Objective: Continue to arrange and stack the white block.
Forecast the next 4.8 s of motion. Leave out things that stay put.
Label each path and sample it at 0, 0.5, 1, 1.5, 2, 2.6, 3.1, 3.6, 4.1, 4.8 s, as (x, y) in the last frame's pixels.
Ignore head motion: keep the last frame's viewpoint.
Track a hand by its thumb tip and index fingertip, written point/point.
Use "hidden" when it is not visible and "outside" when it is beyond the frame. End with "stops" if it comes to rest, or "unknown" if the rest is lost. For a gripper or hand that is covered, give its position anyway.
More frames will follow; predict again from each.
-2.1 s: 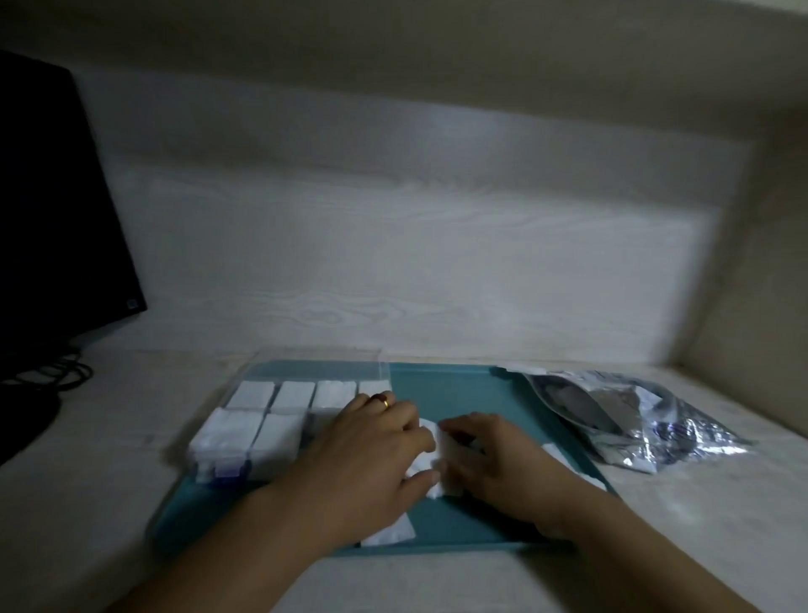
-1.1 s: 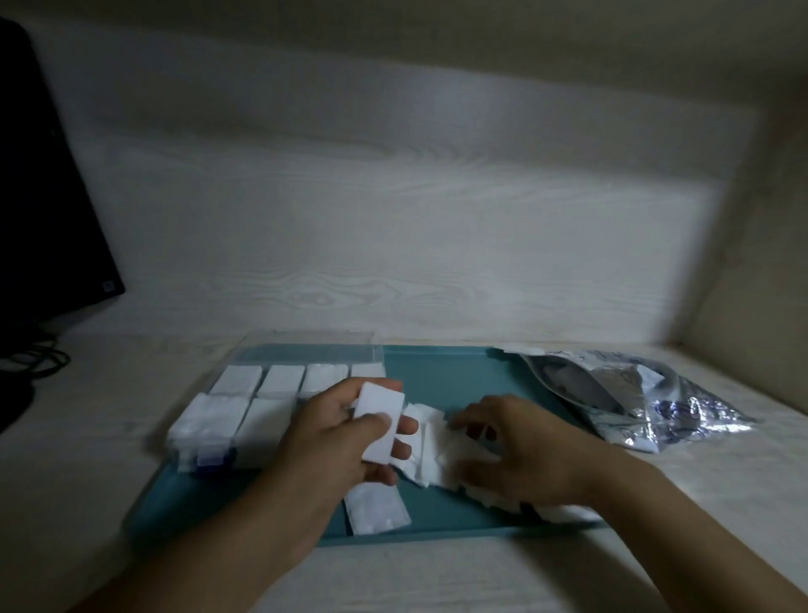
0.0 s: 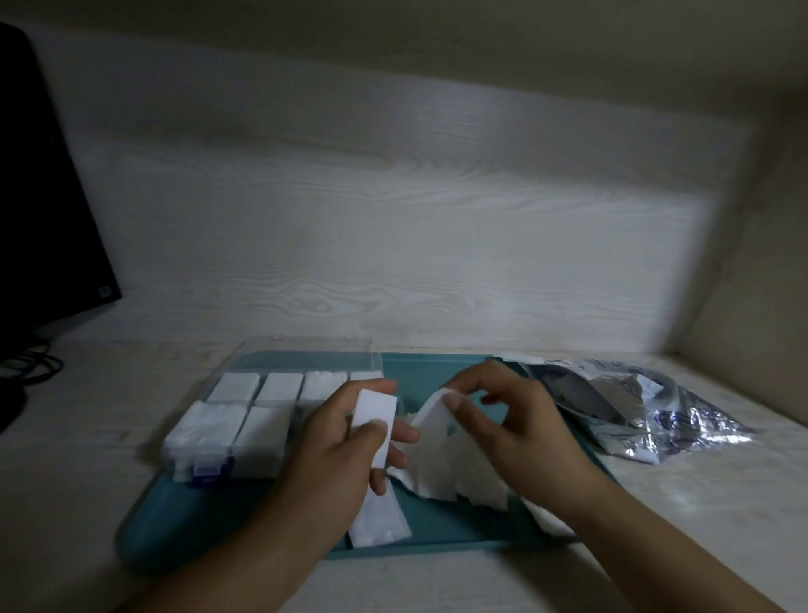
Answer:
stack of white cotton pads: (374, 426) (401, 450) (365, 423) (365, 424) (380, 446) (382, 445) (338, 426) (350, 434) (359, 442) (371, 441)
white cotton pad: (432, 423) (404, 442) hidden hidden hidden hidden hidden hidden hidden hidden
white cotton pad: hidden hidden (435, 456) (455, 417) (415, 426) (387, 439) hidden hidden hidden hidden
white cotton pad: (573, 512) (573, 512) (573, 512) (573, 512) (573, 512) (573, 512) (573, 512) (573, 512) (482, 501) (496, 509)
left hand: (369, 425)/(401, 390) (402, 411)/(432, 406) (373, 405)/(397, 377) (365, 391)/(390, 379) (373, 393)/(416, 403) (400, 421)/(414, 399) (354, 383)/(367, 381) (355, 376)/(393, 391) (366, 384)/(401, 399) (385, 418)/(408, 398)
right hand: (446, 395)/(438, 399) (414, 429)/(408, 414) (441, 444)/(426, 412) (468, 393)/(462, 382) (437, 402)/(431, 398) (445, 389)/(440, 369) (376, 531)/(359, 502) (535, 472)/(545, 439) (462, 448)/(450, 423) (514, 453)/(534, 449)

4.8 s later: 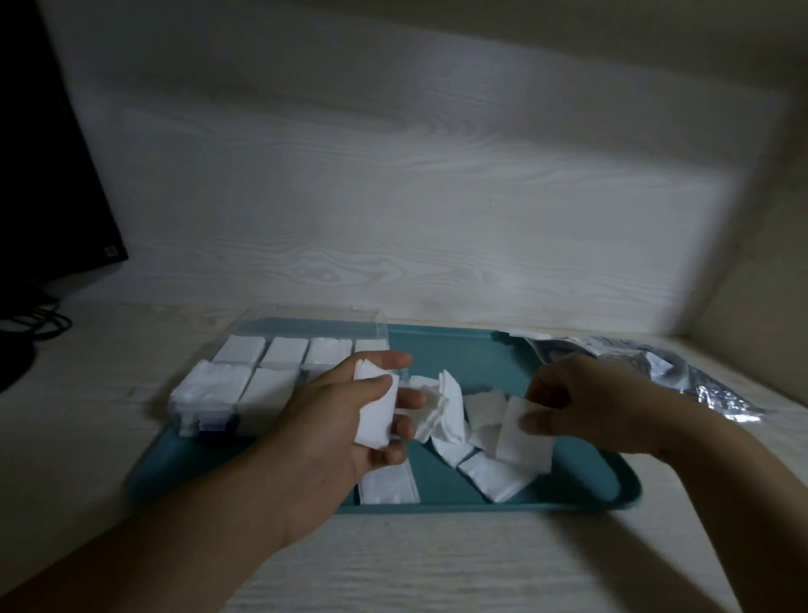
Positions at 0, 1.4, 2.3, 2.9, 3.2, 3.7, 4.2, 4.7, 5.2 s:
stack of white cotton pads: (375, 403) (390, 409) (407, 420) (406, 427) (403, 426) (400, 413) (398, 405) (425, 414) (399, 402)
left hand: (390, 381)/(414, 362) (385, 353)/(428, 343) (411, 373)/(455, 377) (427, 403)/(451, 402) (425, 399)/(448, 407) (420, 400)/(448, 406) (414, 410)/(424, 413) (417, 401)/(443, 411) (393, 394)/(421, 393)
right hand: (518, 422)/(538, 419) (405, 450)/(418, 318) (395, 474)/(399, 333) (394, 476)/(390, 338) (387, 477)/(388, 344) (409, 448)/(385, 367) (412, 399)/(399, 394) (439, 379)/(436, 388) (481, 429)/(504, 420)

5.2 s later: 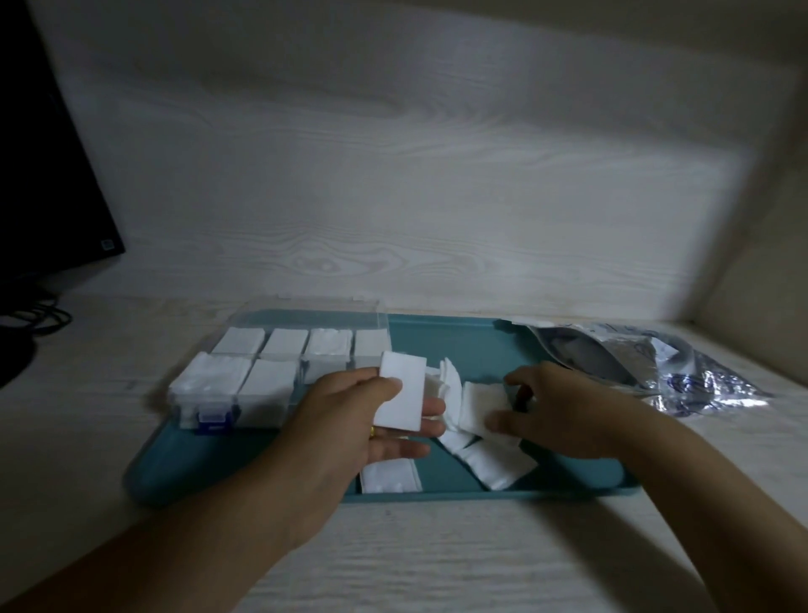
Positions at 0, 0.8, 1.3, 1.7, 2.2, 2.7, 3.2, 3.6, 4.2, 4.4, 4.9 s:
stack of white cotton pads: (400, 391) (406, 400) (413, 415) (423, 414) (423, 411) (426, 398) (377, 356) (397, 381) (418, 413) (416, 411) (431, 409)
white cotton pad: (486, 409) (468, 407) (429, 408) (425, 412) hidden hidden hidden hidden hidden hidden hidden
white cotton pad: hidden hidden hidden hidden hidden hidden (460, 410) (464, 400) (439, 404) stops
left hand: (394, 383)/(422, 381) (401, 392)/(421, 386) (406, 380)/(437, 386) (407, 385)/(448, 385) (425, 397)/(446, 388) (423, 389)/(438, 392) (371, 348)/(376, 345) (391, 375)/(394, 369) (411, 386)/(431, 391) (406, 382)/(429, 392) (420, 391)/(439, 392)
right hand: (484, 417)/(507, 408) (470, 370)/(464, 372) (433, 384)/(427, 376) (430, 390)/(427, 381) (434, 386)/(427, 375) (439, 371)/(433, 378) (442, 379)/(437, 345) (469, 376)/(459, 373) (433, 379)/(434, 374) stops

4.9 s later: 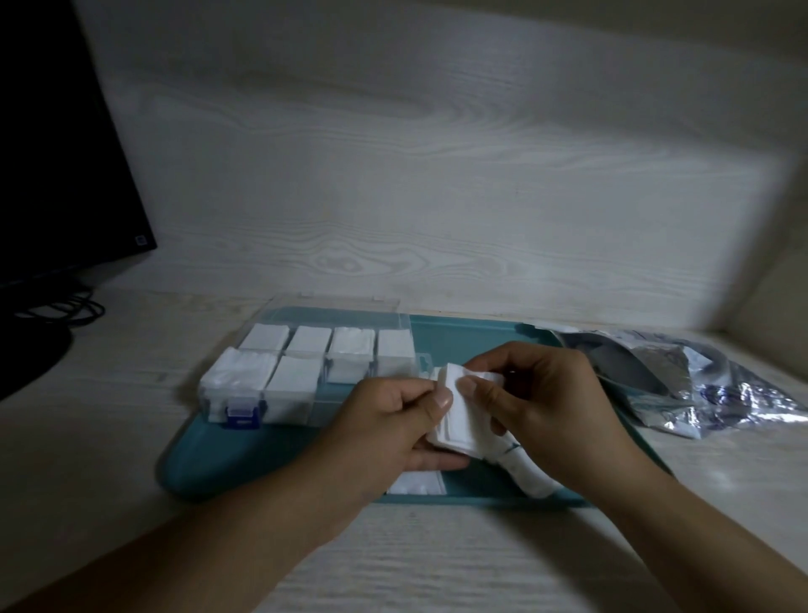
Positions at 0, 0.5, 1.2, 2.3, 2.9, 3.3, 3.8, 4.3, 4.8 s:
stack of white cotton pads: (457, 412) (450, 424) (456, 411) (459, 402) (414, 369) (411, 373) (418, 380) stops
white cotton pad: (468, 407) (479, 378) (460, 409) (462, 402) hidden hidden hidden hidden hidden
white cotton pad: hidden hidden hidden hidden (487, 435) (487, 435) (490, 425) (488, 381) hidden
left hand: (446, 393)/(466, 395) (434, 393)/(457, 396) (432, 394)/(458, 394) (455, 401)/(463, 381) (410, 361)/(413, 370) (405, 368)/(412, 367) (409, 373)/(416, 370) stops
right hand: (460, 381)/(464, 379) (489, 350)/(486, 357) (454, 380)/(458, 384) (464, 374)/(460, 367) (497, 367)/(494, 367) (467, 399)/(467, 368) (494, 426)/(490, 408) (493, 373)/(511, 399) (484, 416)/(480, 388)

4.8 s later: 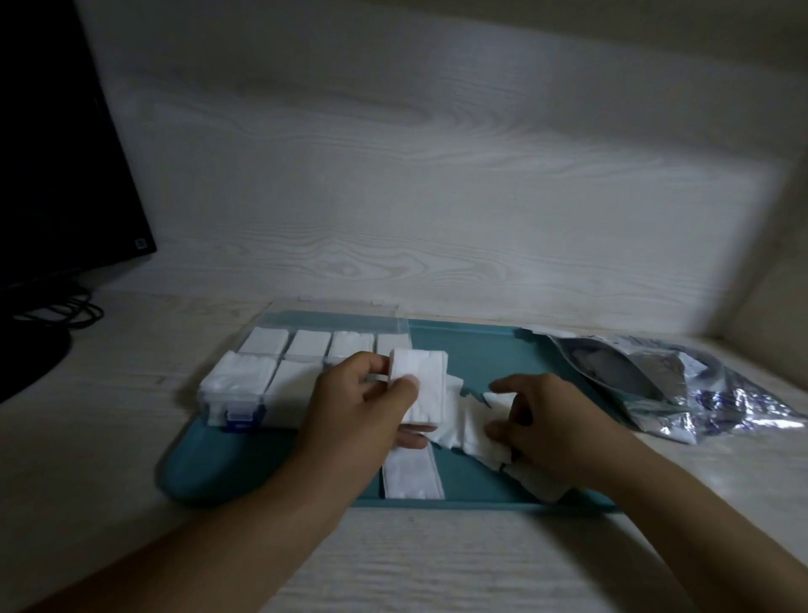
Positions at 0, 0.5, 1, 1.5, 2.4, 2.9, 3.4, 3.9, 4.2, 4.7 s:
stack of white cotton pads: (418, 387) (419, 390) (421, 388) (421, 388) (449, 398) (451, 398) (435, 393) (431, 391) (425, 387) (448, 404)
white cotton pad: (484, 432) (484, 432) (486, 429) (486, 407) (454, 394) (453, 397) hidden hidden hidden hidden
white cotton pad: hidden hidden hidden hidden hidden hidden (508, 409) (494, 402) (463, 400) (456, 403)
left hand: (413, 380)/(415, 379) (415, 381)/(417, 379) (415, 382)/(417, 378) (415, 381)/(416, 372) (426, 390)/(440, 376) (452, 390)/(449, 382) (430, 393)/(434, 379) (428, 391)/(432, 377) (436, 396)/(438, 376) (428, 392)/(444, 386)
right hand: (482, 421)/(478, 392) (485, 426)/(483, 394) (490, 424)/(496, 412) (484, 386)/(493, 390) (450, 387)/(467, 395) (446, 389)/(465, 398) (494, 385)/(504, 377) (479, 404)/(501, 395) (460, 397)/(469, 400) (448, 397)/(464, 398)

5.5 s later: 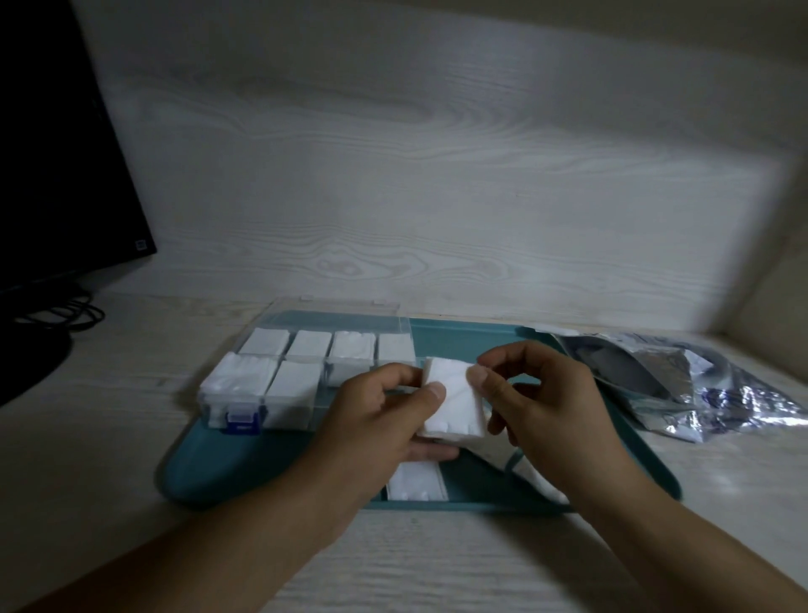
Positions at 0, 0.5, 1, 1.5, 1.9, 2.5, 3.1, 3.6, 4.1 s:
stack of white cotton pads: (452, 398) (445, 390) (443, 389) (444, 390) (443, 390) (439, 385) (447, 394) (455, 407) (461, 398)
white cotton pad: hidden (517, 411) (517, 411) (524, 419) (548, 422) (486, 416) (470, 404) (465, 406) (462, 398)
left hand: (438, 389)/(444, 382) (438, 395)/(439, 381) (438, 392)/(440, 383) (439, 394)/(441, 382) (437, 393)/(438, 382) (443, 398)/(439, 377) (441, 393)/(450, 388) (434, 401)/(454, 398) (449, 411)/(447, 386)
right hand: (475, 366)/(479, 370) (492, 352)/(488, 354) (502, 407)/(520, 378) (506, 422)/(516, 387) (520, 384)/(532, 372) (461, 432)/(470, 405) (448, 408)/(469, 414) (444, 415)/(465, 409) (469, 375)/(471, 366)

